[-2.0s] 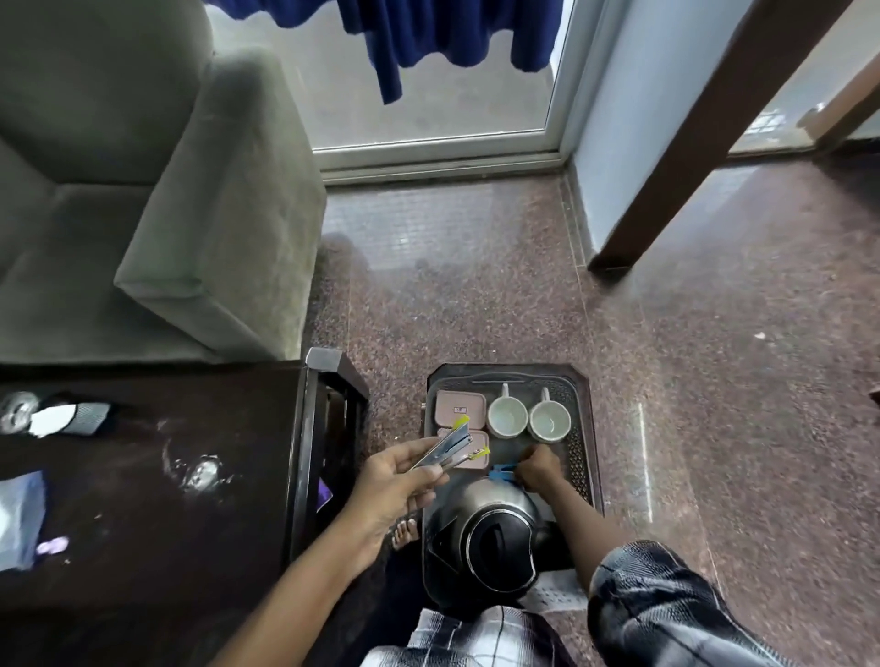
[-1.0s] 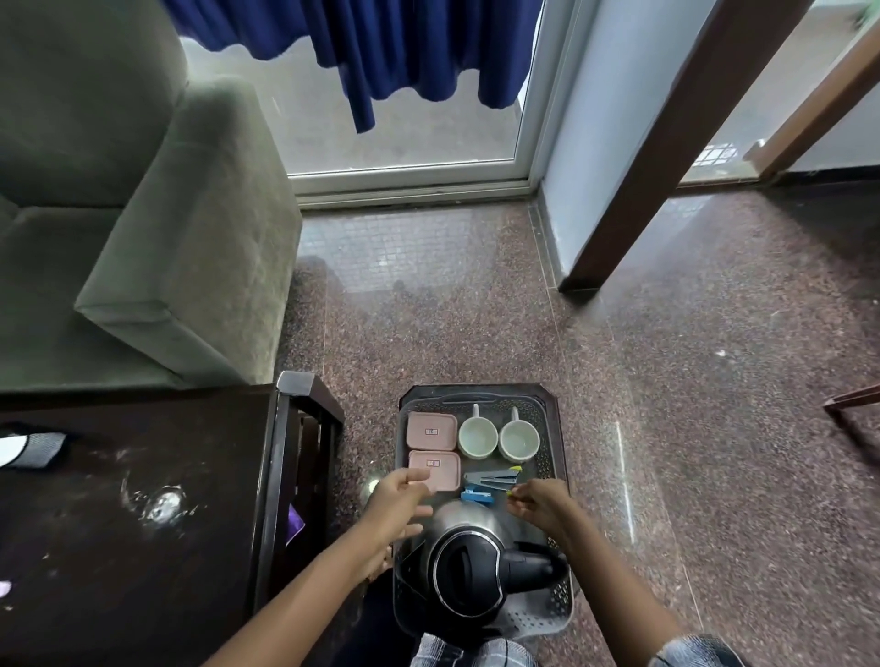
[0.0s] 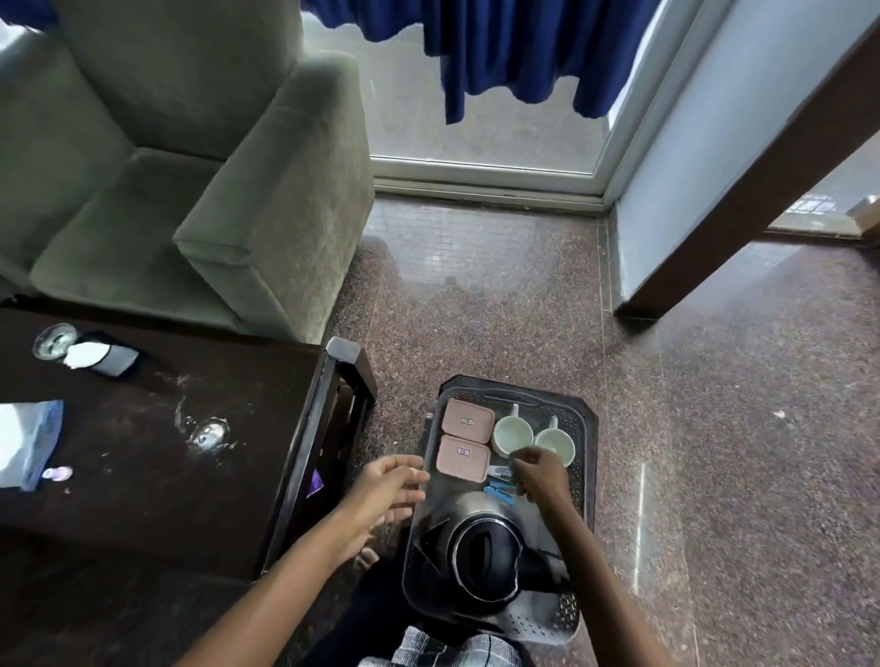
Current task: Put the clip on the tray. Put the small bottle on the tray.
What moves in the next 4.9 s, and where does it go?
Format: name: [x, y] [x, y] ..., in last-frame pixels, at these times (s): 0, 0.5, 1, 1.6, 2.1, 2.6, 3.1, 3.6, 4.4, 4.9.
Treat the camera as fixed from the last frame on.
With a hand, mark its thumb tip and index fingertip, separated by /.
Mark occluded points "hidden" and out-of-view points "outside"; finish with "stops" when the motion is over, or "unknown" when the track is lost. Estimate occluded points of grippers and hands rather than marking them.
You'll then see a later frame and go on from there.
small purple bottle: [58, 473] [58, 473] [58, 473] [58, 473] [56, 477] outside outside outside outside outside
zip bag of white filter paper: [21, 443] [21, 443] [21, 443] [21, 443] [21, 443] [21, 443] outside outside outside outside
left hand: [416, 472]/[425, 463] [157, 560]/[169, 548] outside outside outside outside outside outside outside outside
right hand: [517, 470]/[507, 465] [222, 535]/[198, 548] outside outside [21, 478]/[32, 476] outside outside [5, 414]/[3, 416] outside outside

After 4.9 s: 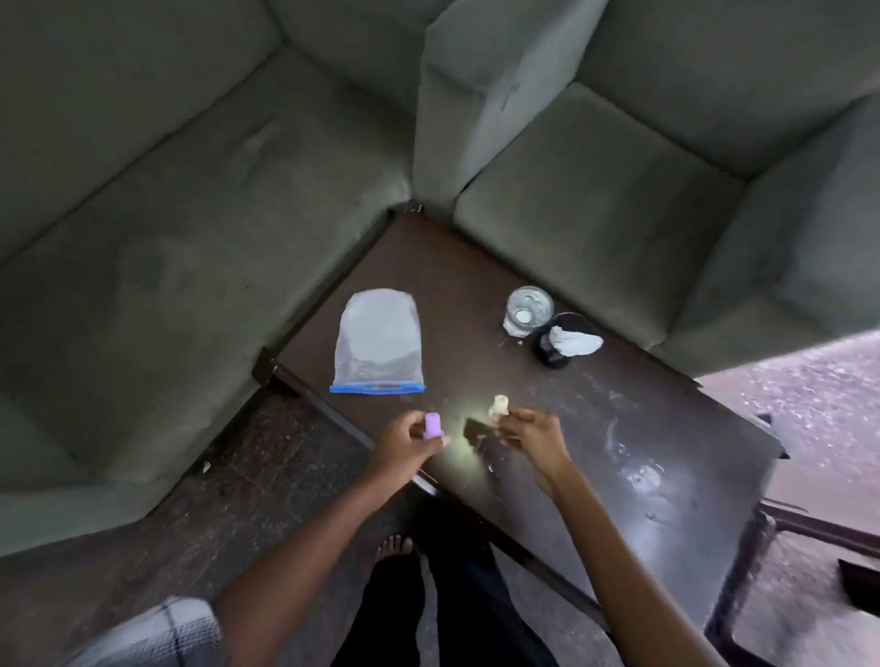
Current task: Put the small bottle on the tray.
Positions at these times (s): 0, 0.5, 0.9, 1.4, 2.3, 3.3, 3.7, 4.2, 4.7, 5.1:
small purple bottle: [432, 426] [540, 531] outside outside outside outside outside outside outside outside
small cream bottle: [499, 408] outside outside outside outside outside outside outside outside hidden
left hand: [447, 442]/[439, 426] [558, 604]/[569, 560] outside outside outside outside outside outside outside outside
right hand: [491, 422]/[488, 417] outside outside outside outside outside outside outside outside outside

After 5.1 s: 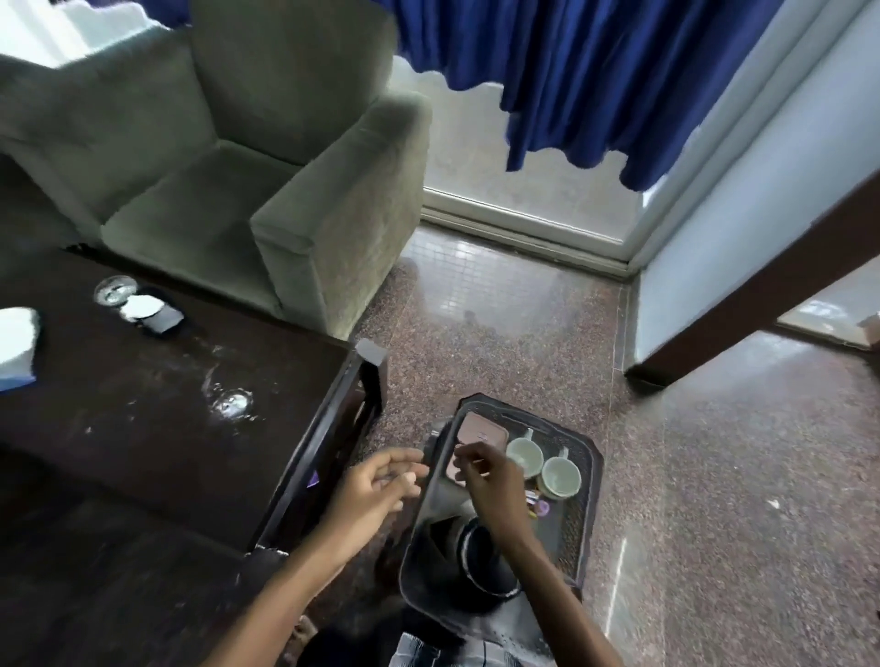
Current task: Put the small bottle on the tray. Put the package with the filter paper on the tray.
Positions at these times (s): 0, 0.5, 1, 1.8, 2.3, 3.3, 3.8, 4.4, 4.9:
zip bag of white filter paper: [14, 347] [14, 347] [14, 347] [14, 347] [12, 354] outside outside outside outside
left hand: [419, 477]/[428, 461] outside outside outside outside outside outside outside outside
right hand: [461, 464]/[449, 457] [141, 545]/[128, 548] outside outside [6, 366]/[25, 369] outside outside outside outside

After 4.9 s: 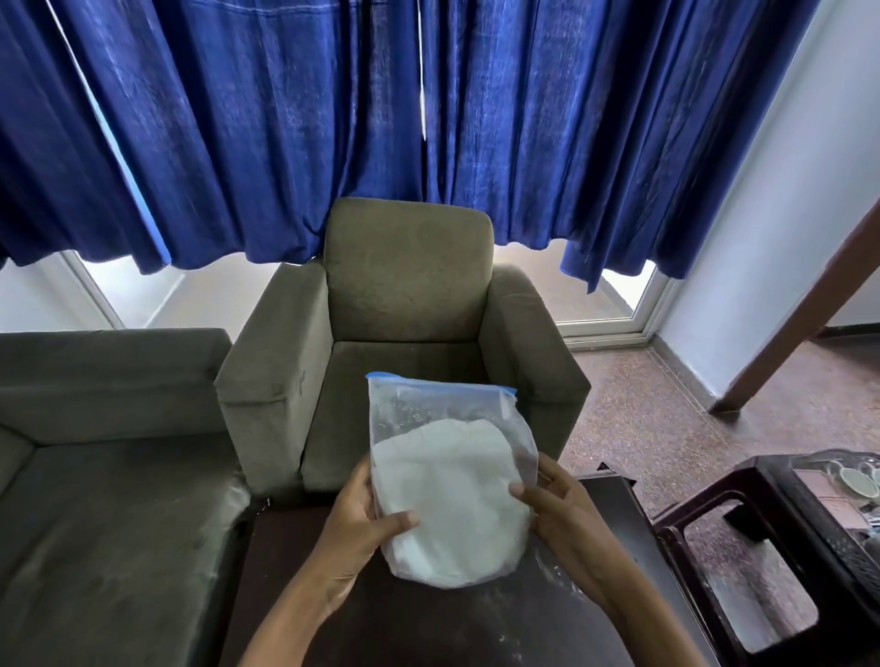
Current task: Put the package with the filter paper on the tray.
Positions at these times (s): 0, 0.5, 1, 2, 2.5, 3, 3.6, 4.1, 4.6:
zip bag of white filter paper: [451, 481] [453, 499] [454, 485] [472, 491] [454, 491] [610, 556] outside outside outside
left hand: [426, 528]/[406, 449] [402, 499]/[398, 445] [400, 484]/[397, 478] [471, 562]/[463, 514] [438, 481]/[440, 469] [588, 531]/[592, 519] outside outside outside
right hand: [505, 495]/[495, 455] [499, 492]/[509, 422] [516, 467]/[499, 451] [506, 453]/[487, 452] [481, 475]/[477, 459] [677, 537]/[636, 526] outside outside outside

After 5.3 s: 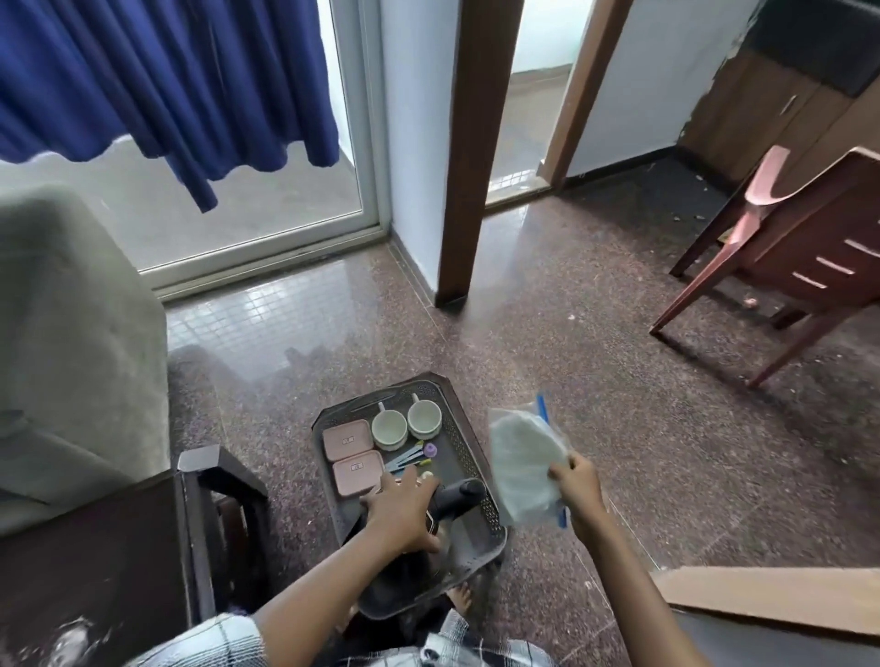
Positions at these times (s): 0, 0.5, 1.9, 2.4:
zip bag of white filter paper: [527, 463] [475, 488] [454, 472] [456, 473]
steel kettle with black lid: [410, 523] [400, 543] [410, 535] [412, 525]
left hand: [438, 547]/[433, 479] [434, 549]/[429, 487] [439, 544]/[429, 480] [437, 535]/[410, 468]
right hand: [551, 476]/[541, 467] [491, 497]/[485, 494] [472, 492]/[458, 457] [452, 507]/[430, 482]

